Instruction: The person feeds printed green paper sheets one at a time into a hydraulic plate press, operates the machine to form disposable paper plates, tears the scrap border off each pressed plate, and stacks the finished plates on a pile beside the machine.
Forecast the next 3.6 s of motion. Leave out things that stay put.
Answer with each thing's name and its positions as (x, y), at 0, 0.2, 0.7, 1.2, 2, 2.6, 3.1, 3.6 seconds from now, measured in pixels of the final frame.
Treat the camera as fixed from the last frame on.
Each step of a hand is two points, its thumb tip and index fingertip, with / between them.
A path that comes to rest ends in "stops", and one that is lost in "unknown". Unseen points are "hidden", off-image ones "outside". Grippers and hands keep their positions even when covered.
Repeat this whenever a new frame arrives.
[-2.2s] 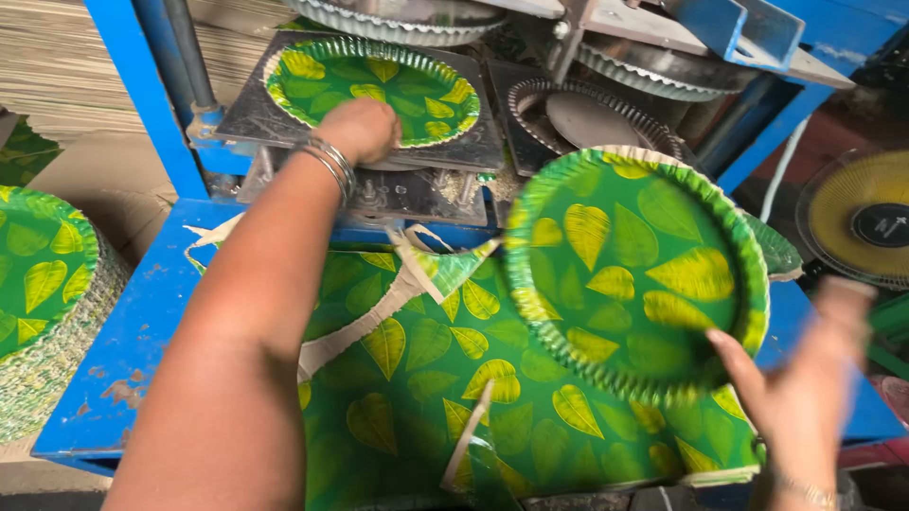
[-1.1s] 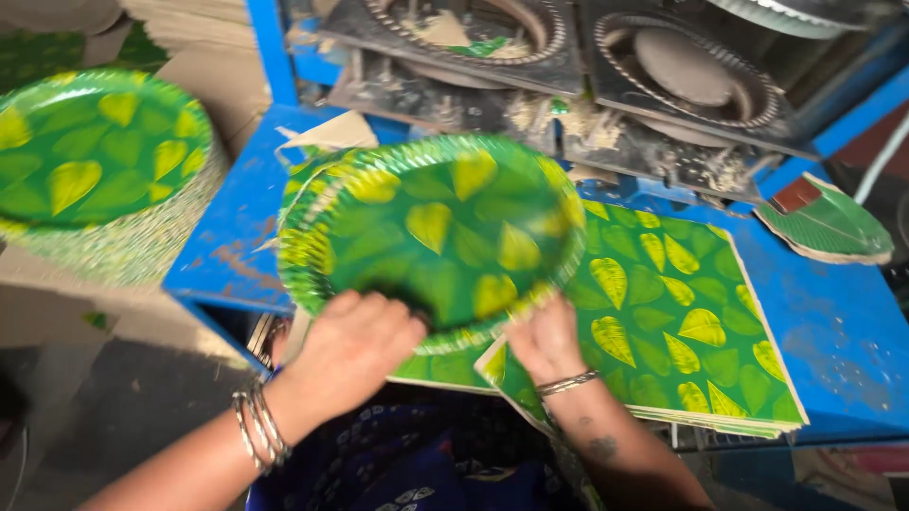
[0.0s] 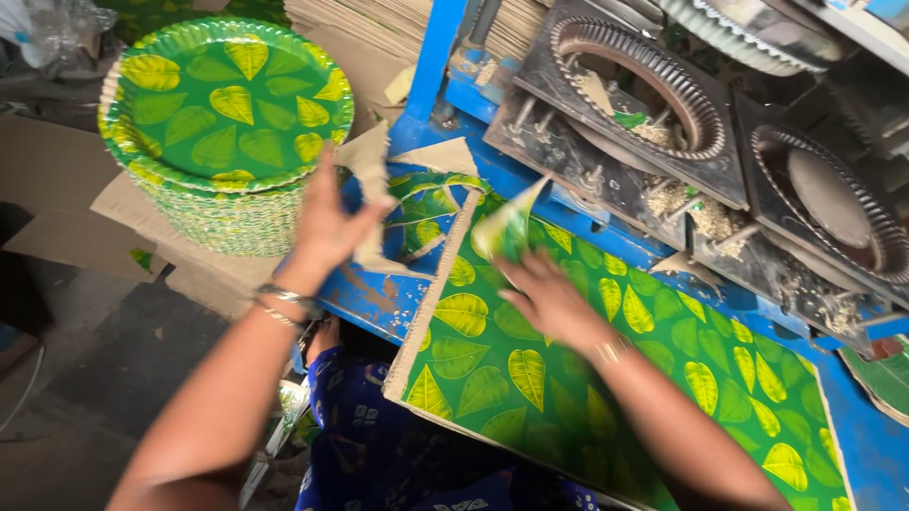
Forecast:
green leaf-print paper plate: (227, 102) (227, 102) (219, 50) (315, 31) (236, 111) (262, 107) stops
large curved brown paper scrap: (372, 199) (426, 254) (433, 262) (403, 252) stops
green leaf-print paper sheet: (611, 355) (611, 355) (611, 355) (611, 355) (611, 355) (657, 358) (769, 480) (757, 224)
curled green and brown paper scrap: (433, 185) (433, 185) (433, 185) (407, 174) (422, 163) stops
left hand: (379, 203)/(329, 150) (426, 224)/(432, 191) (250, 116)/(247, 111) (227, 64)/(220, 52) (304, 209)/(301, 167) (505, 419)/(487, 346) (444, 420)/(450, 353) (419, 118)/(426, 84)
right hand: (507, 300)/(495, 259) (446, 188)/(461, 161) (509, 187)/(512, 181) (368, 186)/(375, 145) (487, 197)/(496, 169) (863, 507)/outside unknown

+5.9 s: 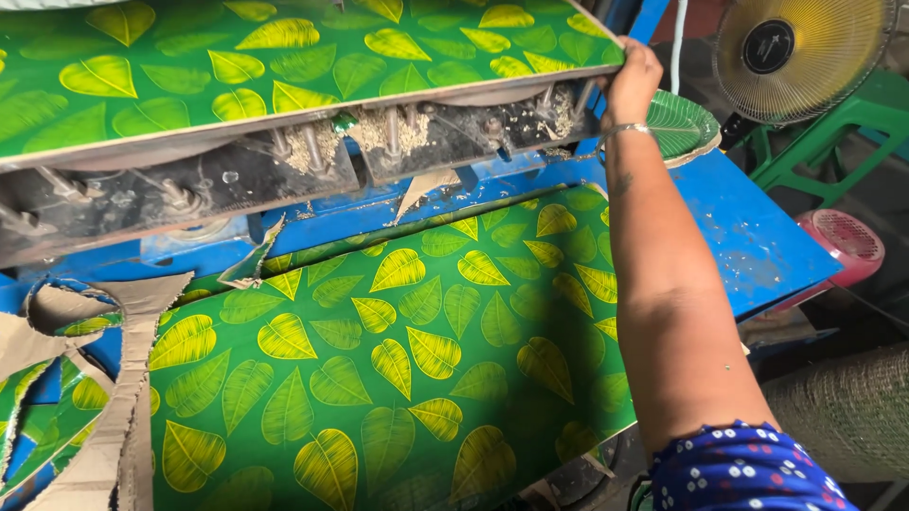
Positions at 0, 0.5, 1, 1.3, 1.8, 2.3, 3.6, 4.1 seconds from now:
large curved brown paper scrap: (121, 412) (121, 412) (121, 412) (121, 412) (110, 391) (81, 304) hidden hidden
triangular brown paper scrap: (426, 185) (426, 185) (426, 185) (426, 185) (426, 185) (426, 185) (426, 185) (421, 163)
narrow green paper scrap: (253, 261) (253, 261) (253, 261) (253, 261) (253, 261) (253, 261) (190, 158) hidden
curled green and brown paper scrap: (36, 355) (36, 355) (36, 355) (36, 355) (36, 355) (4, 350) hidden hidden
right hand: (637, 42)/(617, 38) (646, 8)/(630, 19) outside (526, 181)/(544, 131) (164, 431)/(109, 397) (144, 422)/(88, 401) (255, 198)/(245, 195) (413, 211)/(423, 208)

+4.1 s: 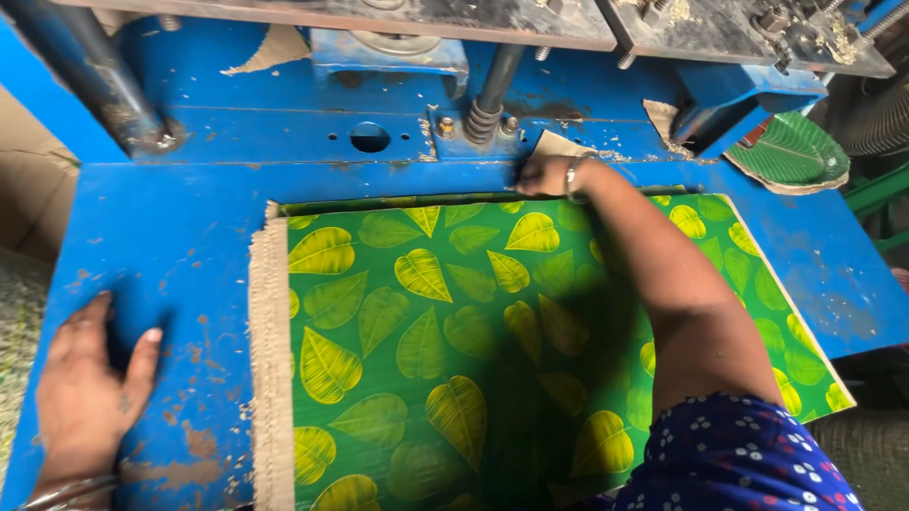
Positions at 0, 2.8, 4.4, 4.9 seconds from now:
left hand: (157, 333)/(104, 296) (260, 497)/(247, 455) outside unknown

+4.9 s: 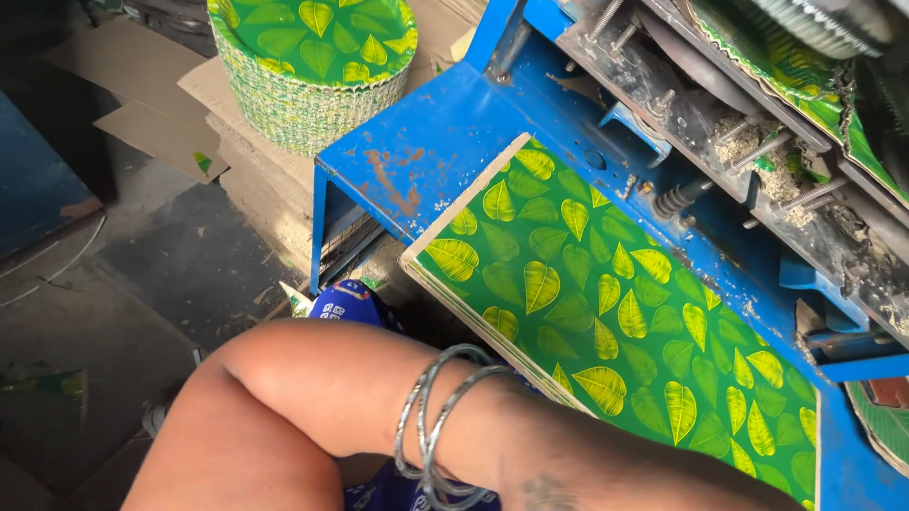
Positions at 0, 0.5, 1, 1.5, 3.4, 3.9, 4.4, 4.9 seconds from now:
green leaf-print paper sheet: (618, 312) (618, 312) (618, 312) (618, 312) (618, 312) (618, 312) (618, 312) (617, 340)
green leaf-print paper plate: (774, 64) (774, 64) (746, 41) (746, 42) (463, 127) (468, 201) (301, 35) (289, 65)
green leaf-print paper plate: hidden outside outside outside (876, 322) (474, 218) hidden hidden
left hand: (642, 494)/(696, 469) (696, 208)/(735, 186) (719, 106)/(717, 102) (712, 114)/(715, 106) (320, 236)/(336, 220) (384, 261)/(378, 253) (334, 137)/(327, 119) (409, 279)/(409, 248)

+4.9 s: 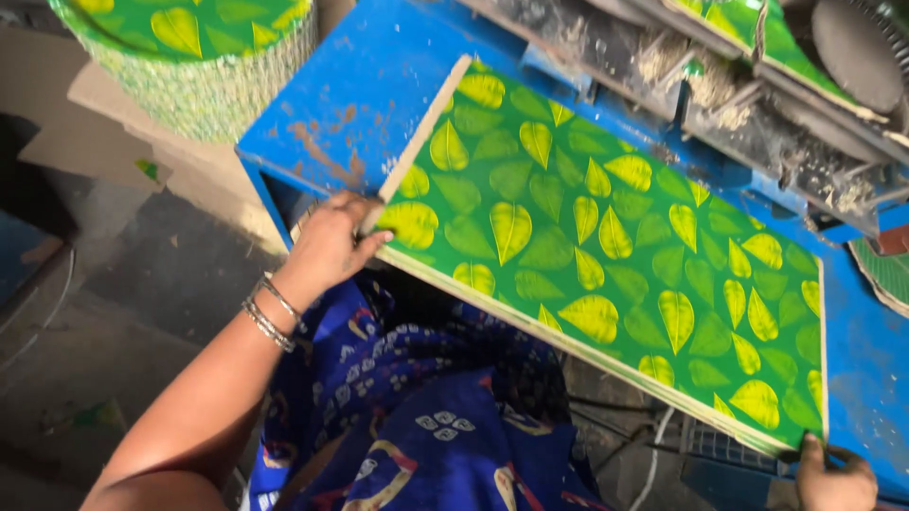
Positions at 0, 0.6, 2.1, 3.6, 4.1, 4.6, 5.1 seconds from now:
green leaf-print paper sheet: (604, 248) (601, 248) (635, 165) (633, 141) outside outside (716, 30)
left hand: (384, 232)/(377, 201) (364, 195)/(352, 206) (278, 135)/(286, 87) unknown
right hand: (807, 444)/(825, 455) (801, 445)/(817, 462) (877, 402)/(879, 356) (905, 357)/outside (841, 110)/(842, 70) (805, 91)/(798, 38) (866, 204)/(855, 167)

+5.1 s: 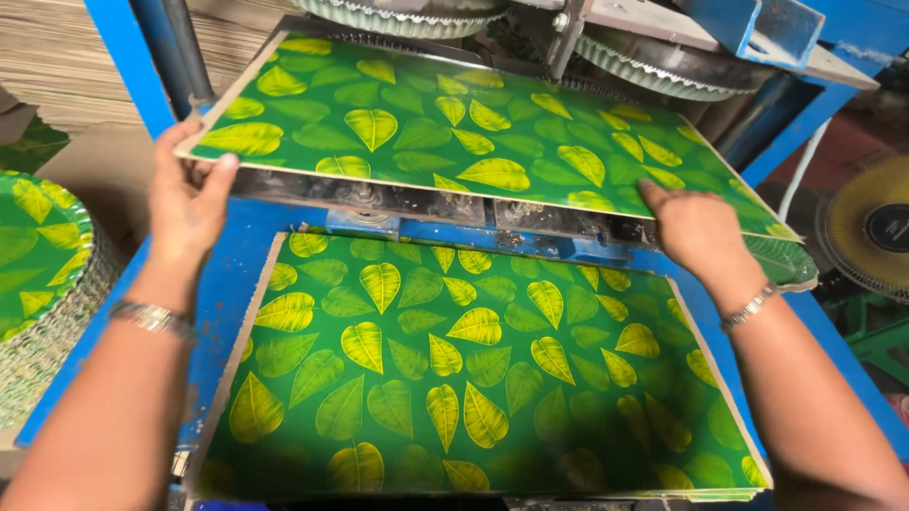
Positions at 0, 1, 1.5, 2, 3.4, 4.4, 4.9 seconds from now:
green leaf-print paper sheet: (476, 131) (486, 114) (479, 99) (476, 75) hidden hidden hidden
green leaf-print paper sheet: (476, 362) (476, 362) (476, 362) (476, 362) (523, 425) (479, 434) (464, 469)
left hand: (236, 163)/(200, 130) (246, 121)/(226, 104) (257, 123)/(224, 89) (218, 76)/(205, 52) (281, 491)/(256, 450) (240, 475)/(230, 496) (208, 478)/(188, 476)
right hand: (671, 209)/(648, 181) (764, 172)/(750, 183) (770, 181)/(750, 175) (783, 161)/(764, 157) (787, 462)/(771, 445) (757, 431)/(772, 443) (784, 450)/(781, 454)

